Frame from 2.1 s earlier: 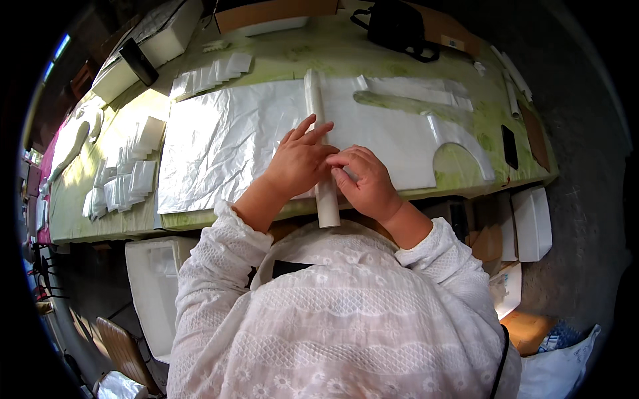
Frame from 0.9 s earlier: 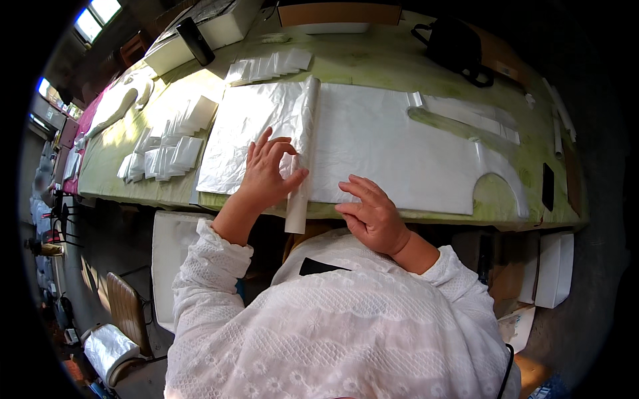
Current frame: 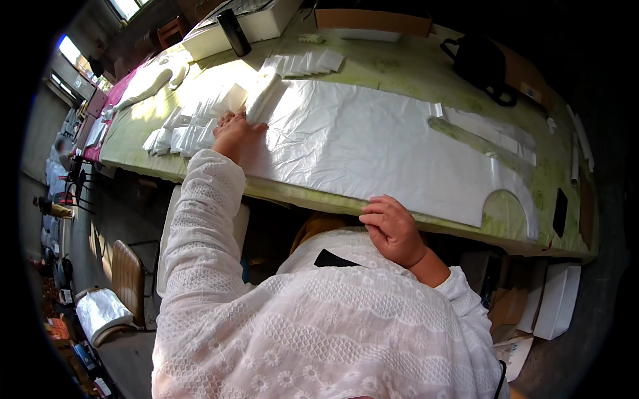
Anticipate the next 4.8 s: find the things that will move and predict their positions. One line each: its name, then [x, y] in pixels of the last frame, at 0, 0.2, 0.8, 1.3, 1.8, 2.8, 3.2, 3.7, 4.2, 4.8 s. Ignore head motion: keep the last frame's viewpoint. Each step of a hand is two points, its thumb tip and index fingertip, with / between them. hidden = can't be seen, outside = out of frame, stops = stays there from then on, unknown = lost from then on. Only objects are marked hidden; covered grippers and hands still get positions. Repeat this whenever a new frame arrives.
long white tube: [250, 108] [250, 107] [375, 156] [367, 147] [408, 197] [414, 151] [411, 131] [419, 140] stops
thin white plastic bag: [253, 104] [255, 99] [376, 146] [362, 127] [383, 132] [355, 167] [355, 176] [356, 179] [358, 187] [359, 185]
left hand: [262, 125]/[240, 107] [259, 115]/[246, 106] [364, 120]/[360, 106] [378, 150]/[357, 114] [368, 102]/[375, 99] [358, 148]/[365, 138] [338, 210]/[367, 192] [344, 198]/[362, 166] [348, 207]/[364, 182] [346, 199]/[357, 182]
right hand: [370, 226]/[365, 221] [369, 224]/[364, 218] [365, 209]/[388, 180] [366, 223]/[397, 174] [421, 272]/[428, 236] [454, 223]/[455, 189] [452, 178]/[450, 152] [376, 218]/[371, 190] [371, 215]/[363, 201] [370, 213]/[370, 198]

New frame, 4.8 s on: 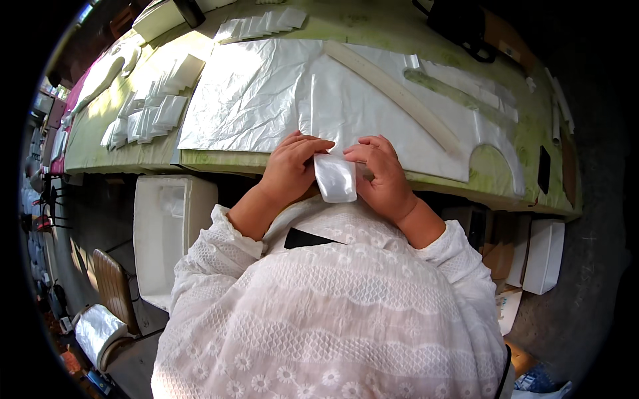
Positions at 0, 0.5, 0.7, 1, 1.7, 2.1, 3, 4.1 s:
thin white plastic bag: [334, 145] [331, 119] [330, 119] [329, 119] [344, 150] [343, 149] [344, 121] [333, 177]
left hand: [321, 162]/[332, 142] [319, 150]/[310, 110] [330, 147]/[329, 107] [340, 148]/[332, 105] [325, 180]/[351, 143] [324, 180]/[348, 143] [335, 128]/[326, 123] [330, 167]/[345, 169]
right hand: [349, 175]/[348, 158] [342, 129]/[347, 137] [342, 129]/[347, 134] [339, 139]/[347, 141] [368, 175]/[364, 170] [365, 174]/[354, 155] [357, 125]/[366, 133] [358, 184]/[365, 157]

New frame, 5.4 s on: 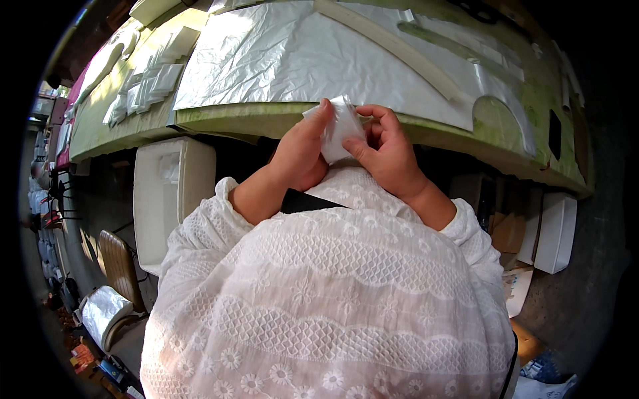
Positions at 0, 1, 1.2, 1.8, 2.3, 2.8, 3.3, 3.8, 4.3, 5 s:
thin white plastic bag: [339, 128] [344, 120] [348, 120] [347, 123] [345, 127] [170, 79] [175, 81] [170, 83] [173, 78] [196, 66]
left hand: [325, 100]/[355, 111] [329, 128]/[301, 97] [331, 124]/[312, 100] [338, 129]/[339, 108] [331, 144]/[339, 112] [161, 82]/[168, 66] [186, 80]/[190, 72] [181, 86]/[183, 74] [179, 86]/[159, 73] [196, 77]/[186, 70]
right hand: [348, 143]/[356, 114] [355, 132]/[367, 109] [356, 132]/[369, 110] [351, 138]/[362, 105] [359, 138]/[358, 112] [353, 139]/[347, 125] [353, 136]/[346, 127] [371, 134]/[365, 125] [421, 117]/[417, 109] [403, 123]/[400, 116]

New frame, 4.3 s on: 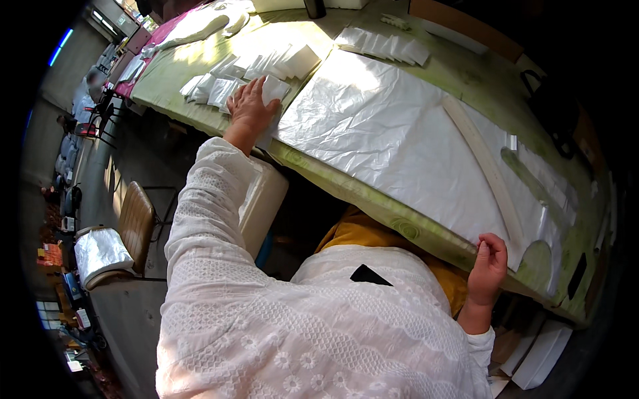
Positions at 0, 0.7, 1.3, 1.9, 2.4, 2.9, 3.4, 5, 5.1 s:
long white tube: [486, 164] [486, 164] [486, 164] [486, 164] [486, 164] [486, 164] [481, 167] [455, 184] [455, 184]
thin white plastic bag: [274, 92] [324, 112] [270, 93] [278, 95] [267, 92] stops
thin white plastic bag: [427, 147] [427, 147] [427, 147] [427, 147] [427, 147] [427, 147] [427, 147] [426, 162] [428, 160]
left hand: [275, 102]/[260, 76] [308, 116]/[304, 108] [260, 96]/[248, 73] [281, 104]/[285, 87] [273, 99]/[278, 87] [262, 98]/[247, 79] [270, 87]/[272, 76] [501, 234]/[499, 229] [503, 232]/[500, 227]
right hand: [483, 245]/[483, 238] [469, 248]/[469, 242] [466, 252]/[465, 245] [463, 250]/[462, 244] [464, 249]/[463, 243] [463, 251]/[462, 245] [507, 235]/[518, 216] [492, 275]/[495, 269] [495, 274]/[499, 269]

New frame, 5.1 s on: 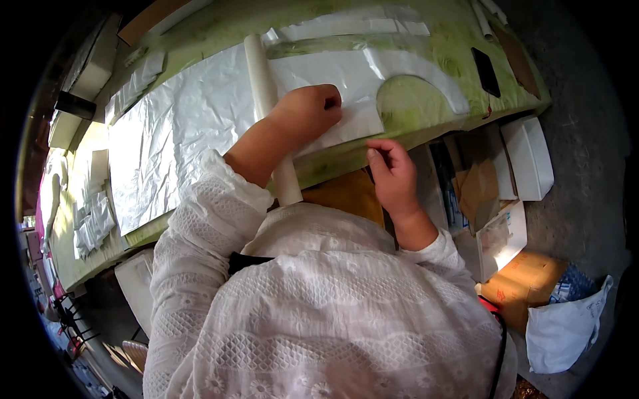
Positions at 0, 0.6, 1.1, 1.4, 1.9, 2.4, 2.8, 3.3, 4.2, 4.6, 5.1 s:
long white tube: [270, 115] [270, 115] [270, 115] [270, 115] [270, 115] [270, 115] [268, 122] [238, 135] [223, 139] [217, 139] [183, 152]
thin white plastic bag: [255, 115] [255, 114] [258, 113] [255, 111] [249, 114] [255, 112] [259, 108] [248, 121] [228, 123] [213, 117] [190, 126]
left hand: [336, 112]/[332, 109] [334, 112]/[332, 112] [335, 98]/[331, 91] [305, 49]/[296, 46] [167, 128]/[158, 112] [249, 139]/[244, 110] [256, 120]/[261, 103] [238, 157]/[234, 133] [214, 154]/[207, 132] [208, 144]/[222, 129] [193, 166]/[197, 150]
right hand: [368, 153]/[369, 144] [365, 146]/[366, 133] [361, 84]/[364, 54] [342, 91]/[329, 59] [358, 77]/[360, 58] [312, 111]/[306, 94] [263, 144]/[255, 127] [252, 78]/[263, 59] [234, 112]/[226, 70] [211, 175]/[198, 168] [193, 226]/[188, 226]

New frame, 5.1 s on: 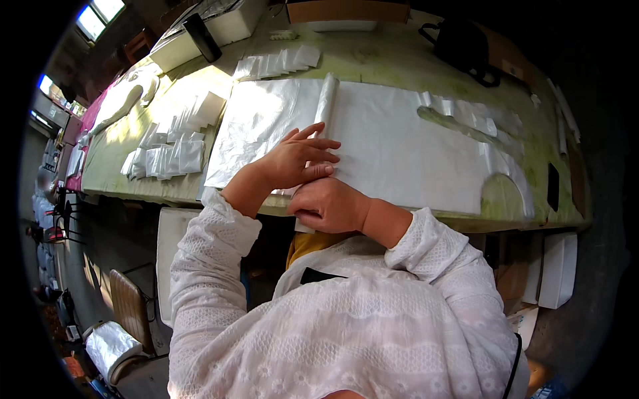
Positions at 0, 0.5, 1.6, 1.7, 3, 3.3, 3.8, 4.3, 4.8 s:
long white tube: [318, 150] [242, 136] [349, 150] [350, 151] [392, 149] [416, 131] [421, 138] stops
thin white plastic bag: [305, 128] [241, 129] [342, 127] [342, 124] [331, 178] [344, 182] [357, 185] [359, 168] [354, 157]
left hand: [331, 168]/[333, 156] [247, 156]/[244, 127] [356, 126]/[325, 105] [356, 121]/[323, 101] [346, 152]/[347, 147] [339, 234]/[344, 229] [353, 262]/[364, 244] [348, 203]/[348, 169] [359, 187]/[352, 146]
right hand: [303, 218]/[297, 216] [351, 241]/[344, 239] [360, 207]/[362, 186] [365, 209]/[365, 188] [436, 190]/[439, 169] [450, 173]/[455, 154] [371, 218]/[351, 200] [368, 194]/[366, 186] [369, 167]/[373, 162]

